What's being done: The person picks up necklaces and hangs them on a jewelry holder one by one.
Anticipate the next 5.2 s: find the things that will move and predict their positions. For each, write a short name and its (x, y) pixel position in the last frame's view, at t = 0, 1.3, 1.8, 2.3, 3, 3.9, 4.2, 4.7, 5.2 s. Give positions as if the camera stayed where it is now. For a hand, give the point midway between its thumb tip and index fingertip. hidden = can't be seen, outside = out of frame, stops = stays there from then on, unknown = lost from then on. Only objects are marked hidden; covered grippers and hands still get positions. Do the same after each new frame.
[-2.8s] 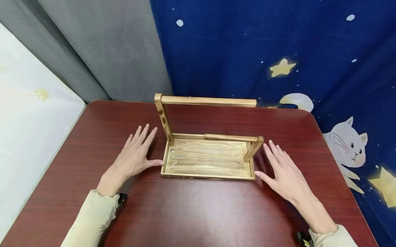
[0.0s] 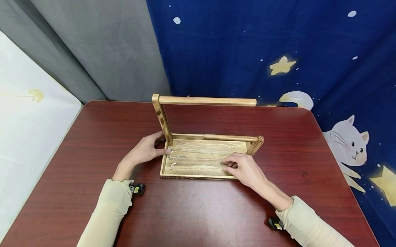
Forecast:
silver necklace with small curved pendant: (202, 166) (202, 166) (202, 166) (202, 166) (202, 166) (203, 167) (204, 167) (205, 167) (210, 167)
right hand: (219, 166) (213, 168) (213, 167) (213, 168) (212, 168) (212, 162) stops

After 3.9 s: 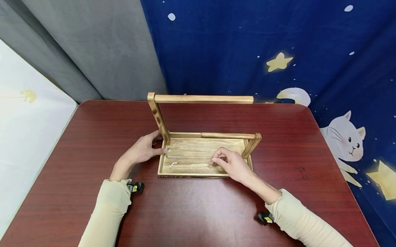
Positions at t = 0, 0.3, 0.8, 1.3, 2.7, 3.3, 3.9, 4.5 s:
silver necklace with small curved pendant: (200, 165) (201, 166) (203, 165) (208, 165) (215, 153) (232, 156) (251, 150) (262, 144)
right hand: (209, 161) (210, 159) (211, 159) (211, 159) (221, 146) (235, 151) (254, 141) (270, 134)

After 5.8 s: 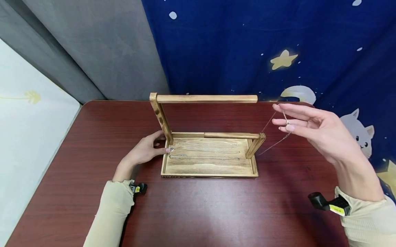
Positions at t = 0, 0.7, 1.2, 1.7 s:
silver necklace with small curved pendant: (272, 133) (268, 125) (262, 120) (257, 114)
right hand: (280, 116) (274, 104) (269, 98) (263, 91)

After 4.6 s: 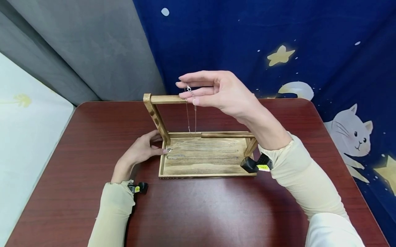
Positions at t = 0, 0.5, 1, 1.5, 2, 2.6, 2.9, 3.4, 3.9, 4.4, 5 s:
silver necklace with small curved pendant: (191, 113) (182, 114) (177, 116) (173, 121) (174, 124) (171, 121) stops
right hand: (181, 90) (169, 93) (161, 97) (158, 103) (158, 110) (164, 117) (167, 119) (177, 119) (187, 117) (199, 120) (214, 121)

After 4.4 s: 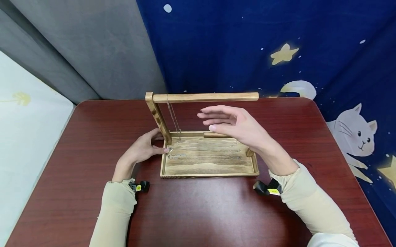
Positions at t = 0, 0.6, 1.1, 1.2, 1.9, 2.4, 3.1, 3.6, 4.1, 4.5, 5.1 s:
right hand: (202, 119) (218, 121) (226, 124) (228, 127) (231, 137) (229, 145) (228, 151) (222, 153) (220, 154) (218, 154) (216, 154)

